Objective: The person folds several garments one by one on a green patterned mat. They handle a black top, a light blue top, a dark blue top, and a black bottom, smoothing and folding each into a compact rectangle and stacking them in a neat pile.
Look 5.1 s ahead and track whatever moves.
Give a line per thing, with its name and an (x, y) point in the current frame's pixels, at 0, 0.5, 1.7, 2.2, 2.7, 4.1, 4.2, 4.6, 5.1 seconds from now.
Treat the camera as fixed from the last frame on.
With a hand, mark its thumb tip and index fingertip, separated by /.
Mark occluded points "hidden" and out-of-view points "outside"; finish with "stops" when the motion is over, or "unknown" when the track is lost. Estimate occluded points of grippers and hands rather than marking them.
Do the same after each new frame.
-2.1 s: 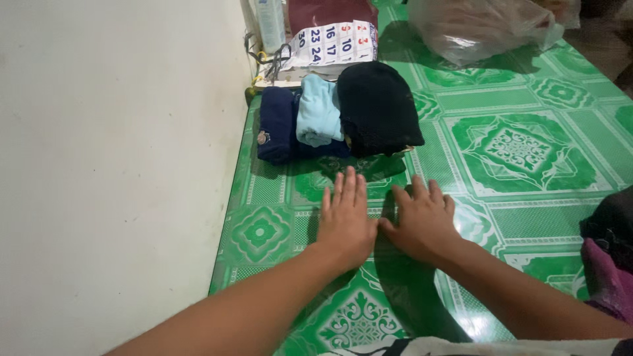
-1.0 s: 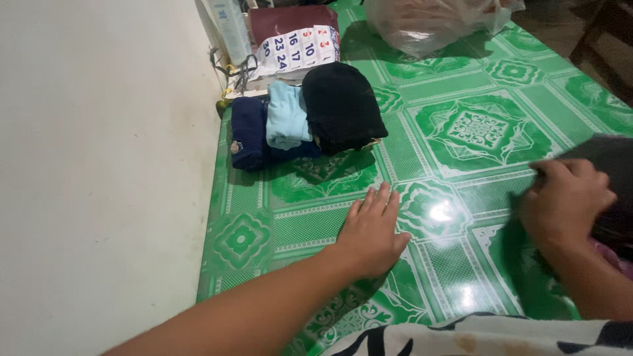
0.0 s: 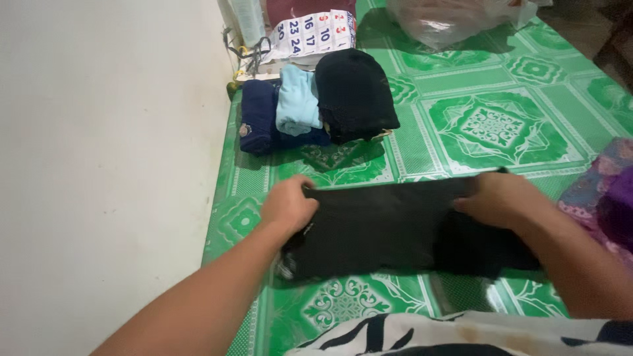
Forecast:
black spaghetti-strap top: (401, 227) (364, 212) (357, 191) (354, 202) (352, 217) (322, 248) (324, 249) (333, 251) (338, 249)
left hand: (312, 204)/(311, 185) (406, 247)/(398, 236) (361, 186)/(365, 194) (296, 187)/(306, 195) (277, 191)/(253, 176) (287, 209)/(281, 193) (276, 213)/(275, 200) (311, 202)/(316, 195) (315, 202)/(303, 172)
right hand: (456, 207)/(478, 202) (412, 187)/(414, 192) (370, 214)/(386, 211) (401, 196)/(389, 200) (415, 170)/(436, 158) (400, 233)/(407, 223) (403, 213)/(405, 209) (424, 223)/(427, 214) (420, 191)/(441, 157)

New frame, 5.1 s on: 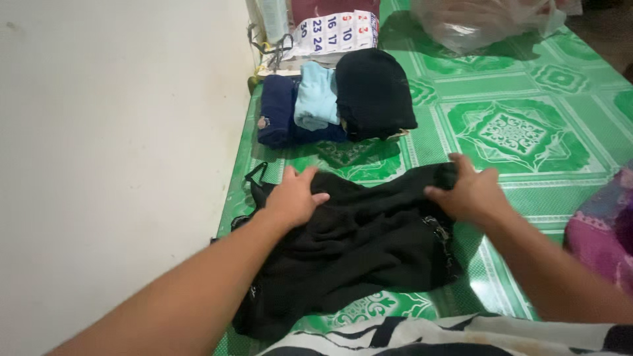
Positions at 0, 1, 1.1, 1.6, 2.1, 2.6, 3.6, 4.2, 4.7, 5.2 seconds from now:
black spaghetti-strap top: (346, 242) (356, 208) (358, 209) (358, 204) (359, 197) (364, 216) (360, 193) (360, 197) (367, 197) (365, 193)
left hand: (325, 196)/(314, 166) (354, 215)/(338, 184) (352, 208)/(339, 178) (367, 223)/(359, 194) (353, 209)/(346, 180) (344, 212)/(335, 190) (381, 224)/(383, 219) (373, 220)/(368, 218) (318, 240)/(324, 232) (289, 202)/(296, 206)
right hand: (431, 192)/(454, 159) (397, 200)/(405, 171) (404, 192)/(412, 165) (415, 173)/(420, 147) (376, 243)/(368, 215) (409, 282)/(424, 275) (397, 214)/(399, 208) (390, 231)/(389, 207) (437, 232)/(432, 216) (448, 196)/(447, 191)

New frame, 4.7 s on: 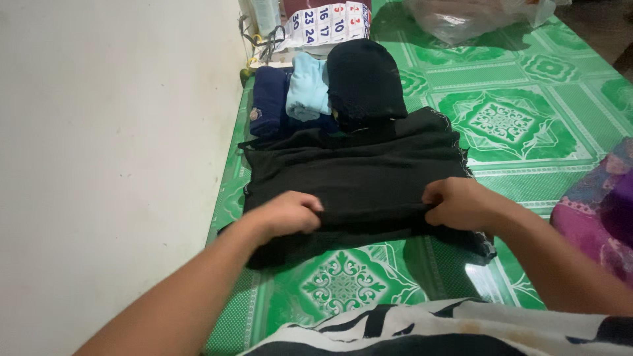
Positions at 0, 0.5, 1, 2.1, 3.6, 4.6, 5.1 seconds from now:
black spaghetti-strap top: (361, 185) (359, 182) (364, 189) (364, 196) (367, 196) (356, 184) (365, 207)
left hand: (312, 228)/(318, 220) (283, 190)/(290, 195) (300, 209)/(299, 209) (292, 224)/(285, 205) (361, 263)/(353, 244) (303, 236)/(302, 222) (304, 231)/(304, 229)
right hand: (430, 219)/(425, 204) (441, 184)/(440, 179) (447, 190)/(457, 192) (470, 186)/(487, 180) (387, 266)/(385, 236) (473, 213)/(459, 198) (480, 211)/(496, 197)

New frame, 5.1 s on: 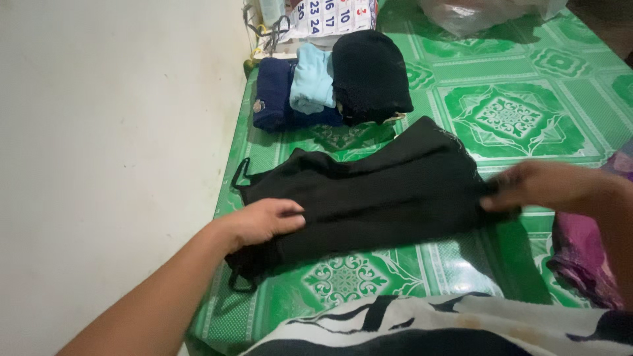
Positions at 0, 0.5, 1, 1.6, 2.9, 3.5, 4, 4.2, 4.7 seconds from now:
black spaghetti-strap top: (366, 200) (364, 202) (366, 205) (360, 213) (371, 223) (372, 203) (395, 197) (402, 192) (409, 186)
left hand: (305, 224)/(305, 222) (292, 216)/(294, 218) (298, 211)/(285, 212) (321, 186)/(318, 169) (327, 221)/(317, 237) (304, 182)/(295, 185) (268, 205)/(262, 196) (237, 190)/(243, 181) (261, 207)/(246, 189)
right hand: (482, 205)/(499, 191) (464, 176)/(471, 189) (465, 186)/(488, 176) (388, 180)/(386, 166) (523, 214)/(506, 215) (468, 156)/(477, 154) (508, 156)/(510, 149) (521, 162)/(521, 151) (497, 147)/(496, 131)

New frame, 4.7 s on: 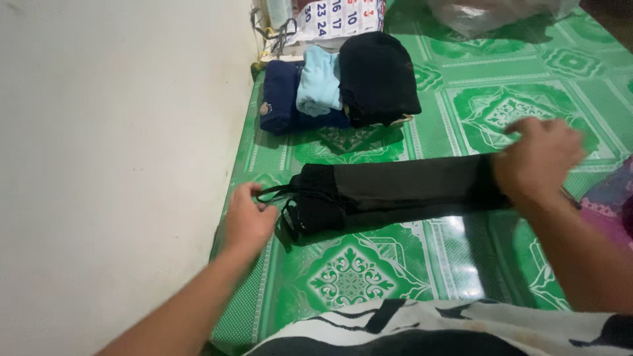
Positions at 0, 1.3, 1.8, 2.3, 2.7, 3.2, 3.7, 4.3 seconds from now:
black spaghetti-strap top: (420, 190) (425, 188) (396, 195) (425, 210) (422, 213) (416, 208) (401, 191) (392, 194)
left hand: (272, 207)/(258, 188) (350, 200)/(352, 170) (310, 208)/(323, 187) (344, 204)/(362, 188) (348, 165)/(360, 150) (456, 294)/(467, 279) (415, 211)/(410, 212) (423, 226)/(387, 198)
right hand: (511, 153)/(511, 137) (384, 202)/(383, 176) (455, 179)/(458, 171) (470, 214)/(480, 208) (460, 224)/(466, 217) (457, 219)/(470, 220) (461, 235)/(443, 204) (422, 204)/(430, 213)

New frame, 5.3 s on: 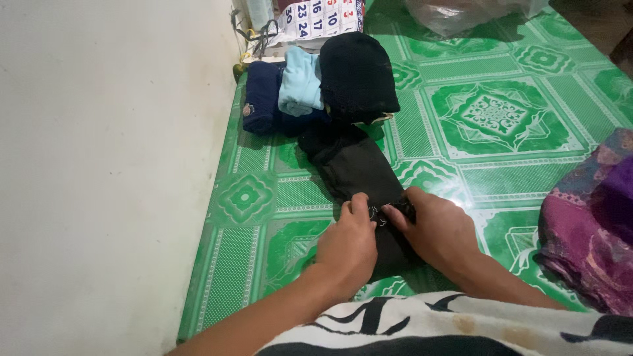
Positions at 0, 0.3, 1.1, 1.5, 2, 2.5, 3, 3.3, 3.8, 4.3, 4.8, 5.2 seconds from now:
black spaghetti-strap top: (368, 198) (368, 196) (359, 196) (358, 203) (364, 206) (365, 203) (362, 215) (363, 207) (360, 195) (359, 197) (361, 206) (351, 208)
left hand: (374, 223)/(365, 201) (385, 267)/(386, 232) (349, 209)/(347, 206) (348, 217)/(330, 204) (345, 189)/(329, 189) (347, 187)/(325, 190) (338, 202)/(319, 201) (338, 181)/(320, 181) (340, 170)/(316, 161) (337, 162)/(314, 160) (344, 168)/(324, 173) (332, 165)/(321, 165)
right hand: (389, 210)/(410, 209) (400, 197)/(411, 194) (395, 232)/(395, 228) (386, 208)/(388, 220) (389, 192)/(390, 211) (391, 184)/(386, 204) (382, 203)/(387, 221) (386, 181)/(383, 195) (377, 167)/(390, 165) (377, 155)/(385, 161) (357, 163)/(369, 137) (352, 173)/(344, 177)

